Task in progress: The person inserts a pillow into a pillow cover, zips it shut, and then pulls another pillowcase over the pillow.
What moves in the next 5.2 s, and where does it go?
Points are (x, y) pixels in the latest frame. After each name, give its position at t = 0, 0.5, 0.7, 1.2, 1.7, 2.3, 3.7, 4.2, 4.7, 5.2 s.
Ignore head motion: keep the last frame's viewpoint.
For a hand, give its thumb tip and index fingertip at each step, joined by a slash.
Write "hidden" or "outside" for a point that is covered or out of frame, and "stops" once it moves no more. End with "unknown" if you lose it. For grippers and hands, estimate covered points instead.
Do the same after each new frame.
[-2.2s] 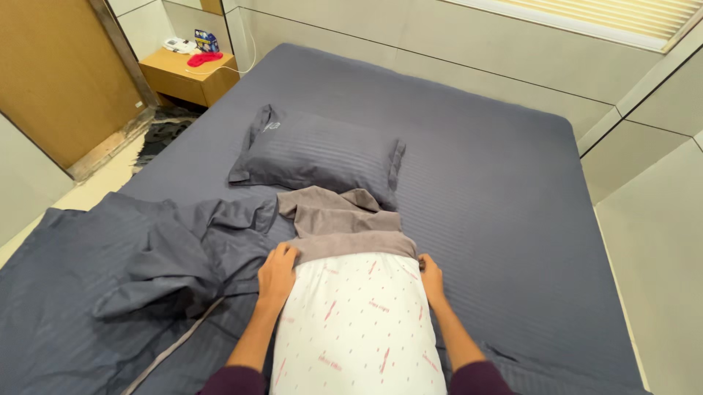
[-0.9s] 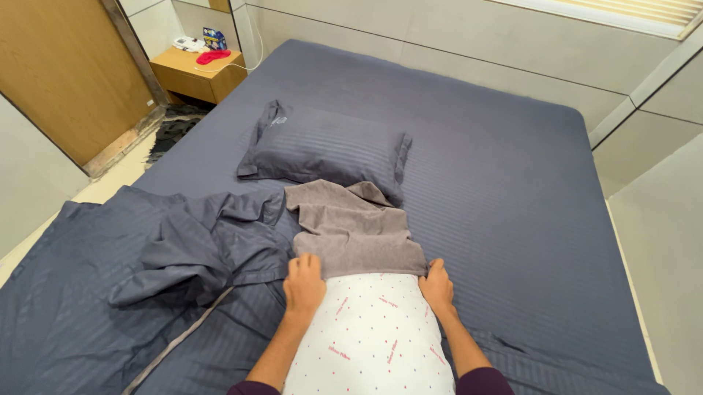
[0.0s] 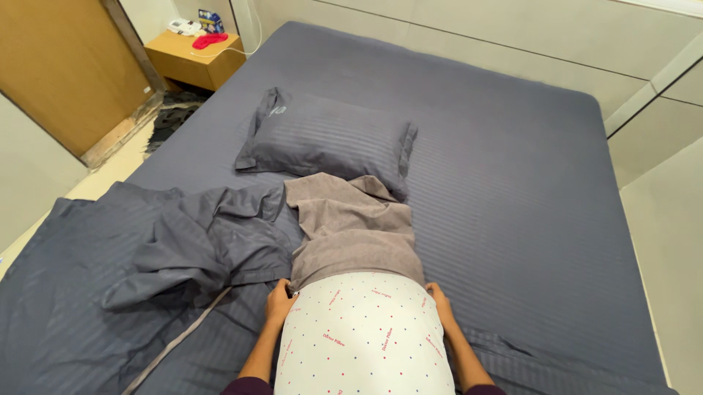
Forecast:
white patterned pillow: (364, 332) (360, 341) (360, 343) (357, 345) (358, 348) (365, 353) (362, 359) (363, 366) (352, 379) (361, 367)
taupe pillow cover: (354, 230) (352, 235) (353, 234) (348, 234) (344, 235) (343, 240) (354, 245) (351, 250) (349, 263) (352, 257)
left hand: (302, 290)/(290, 279) (296, 299)/(287, 292) (292, 301)/(283, 298) (287, 302)/(277, 286) (295, 291)/(301, 285) (325, 293)/(323, 284) (291, 309)/(282, 294) (309, 295)/(311, 290) (292, 317)/(297, 305) (284, 318)/(282, 311)
right hand: (418, 291)/(422, 282) (427, 293)/(430, 281) (425, 298)/(430, 287) (429, 300)/(437, 289) (403, 277)/(405, 271) (418, 290)/(415, 275) (425, 304)/(432, 293) (405, 306)/(406, 286) (388, 322)/(376, 309) (429, 314)/(438, 310)

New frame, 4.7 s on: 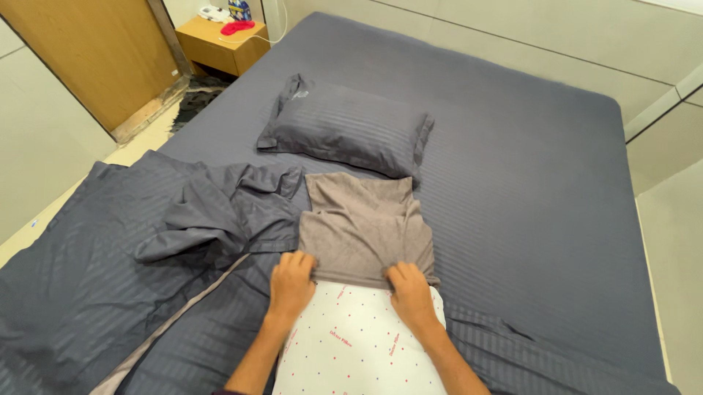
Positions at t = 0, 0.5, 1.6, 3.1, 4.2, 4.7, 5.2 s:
white patterned pillow: (360, 335) (367, 333) (368, 338) (376, 325) (374, 334) (367, 335) (365, 330)
left hand: (308, 276)/(313, 265) (298, 282)/(297, 274) (305, 299)/(297, 286) (317, 276)/(322, 266) (337, 284)/(331, 278) (301, 292)/(286, 278) (312, 278)/(313, 265)
right hand: (397, 287)/(387, 274) (435, 291)/(444, 288) (433, 297)/(436, 288) (419, 279)/(420, 267) (436, 299)/(443, 282) (428, 295)/(432, 289) (425, 290)/(424, 284)

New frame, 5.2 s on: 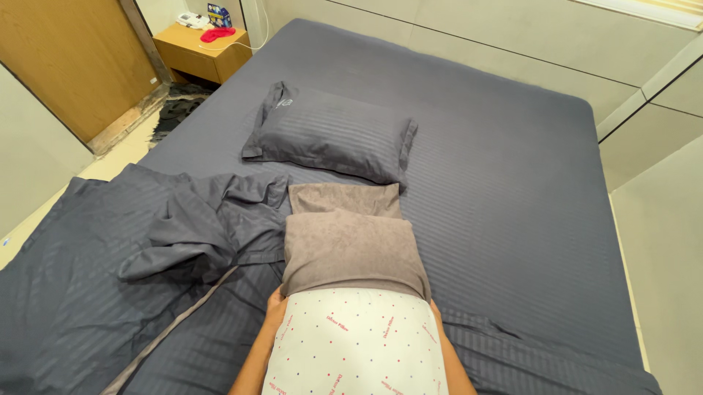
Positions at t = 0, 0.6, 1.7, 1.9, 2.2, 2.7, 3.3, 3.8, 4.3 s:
white patterned pillow: (355, 340) (358, 339) (357, 336) (359, 350) (359, 347) (360, 346) (312, 324) (385, 317) (386, 321)
taupe pillow cover: (350, 240) (349, 239) (349, 232) (347, 244) (346, 241) (349, 244) (331, 222) (332, 214) (349, 221)
left hand: (300, 290)/(300, 277) (290, 302)/(283, 298) (303, 305)/(296, 297) (283, 324)/(271, 316) (278, 310)/(270, 296) (284, 314)/(279, 304) (279, 242)/(284, 237) (386, 245)/(389, 235) (350, 246)/(347, 250)
right hand: (413, 296)/(412, 289) (412, 304)/(414, 301) (408, 303)/(408, 295) (416, 314)/(420, 303) (426, 311)/(429, 302) (413, 304)/(420, 295) (376, 308)/(377, 303) (412, 269)/(409, 245) (417, 270)/(417, 258)

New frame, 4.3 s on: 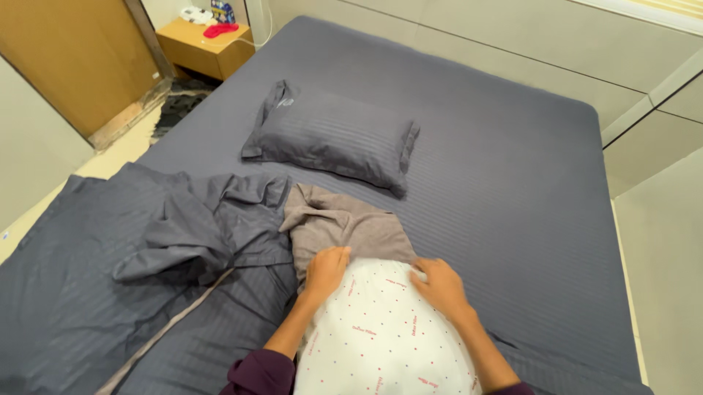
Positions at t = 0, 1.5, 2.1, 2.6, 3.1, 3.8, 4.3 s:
white patterned pillow: (381, 329) (341, 338) (352, 332) (356, 335) (354, 334) (351, 336) (364, 344)
taupe pillow cover: (346, 226) (344, 240) (340, 233) (338, 236) (340, 241) (341, 244) (344, 238)
left hand: (346, 251)/(343, 256) (281, 280)/(279, 261) (296, 265)/(301, 253) (337, 283)/(339, 269) (295, 290)/(299, 270) (288, 303)/(278, 283) (382, 319)/(374, 276)
right hand: (414, 277)/(414, 265) (412, 303)/(414, 289) (414, 273)/(417, 259) (382, 275)/(382, 270) (412, 281)/(420, 259) (413, 295)/(416, 286) (419, 299)/(420, 294)

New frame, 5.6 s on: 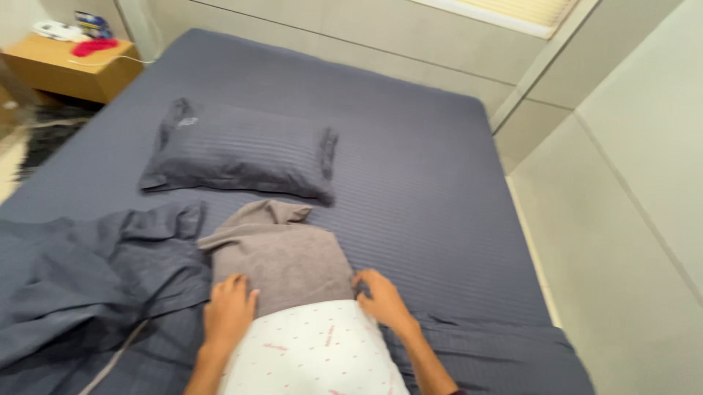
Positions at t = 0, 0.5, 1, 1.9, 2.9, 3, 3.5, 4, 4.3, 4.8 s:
white patterned pillow: (310, 348) (319, 337) (322, 330) (311, 339) (315, 357) (314, 362) (319, 358) (311, 365) (310, 357) (319, 368)
taupe pillow cover: (280, 258) (300, 260) (309, 262) (297, 258) (304, 265) (306, 270) (309, 266) (315, 272) (311, 268) (309, 278)
left hand: (256, 293)/(245, 278) (270, 288)/(263, 273) (273, 288)/(270, 284) (237, 297)/(236, 306) (255, 299)/(255, 298) (254, 315)/(253, 315) (267, 298)/(265, 297) (255, 310)/(256, 311) (249, 300)/(253, 307) (240, 327)/(241, 334)
right hand: (365, 297)/(361, 287) (356, 278)/(356, 278) (356, 279)/(357, 281) (374, 282)/(374, 284) (363, 283)/(364, 283) (367, 291)/(369, 294) (376, 285)/(379, 292) (386, 301)/(385, 294) (367, 286)/(368, 283) (380, 291)/(382, 291)

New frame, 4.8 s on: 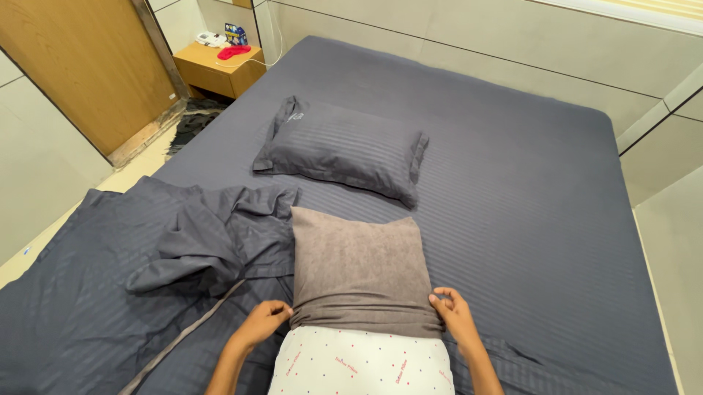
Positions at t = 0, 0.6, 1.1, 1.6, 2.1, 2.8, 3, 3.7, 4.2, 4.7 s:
left hand: (294, 308)/(293, 314) (323, 285)/(322, 285) (320, 303)/(318, 303) (311, 290)/(305, 266) (312, 290)/(310, 276) (312, 284)/(310, 282) (301, 298)/(299, 298) (296, 281)/(296, 295) (287, 304)/(290, 315) (296, 290)/(296, 288)
right hand: (432, 297)/(433, 298) (436, 317)/(438, 328) (426, 301)/(429, 291) (418, 304)/(421, 301) (415, 301)/(420, 299) (412, 298)/(416, 292) (413, 299)/(417, 295) (424, 291)/(422, 299) (421, 295)/(425, 307) (427, 296)/(426, 307)

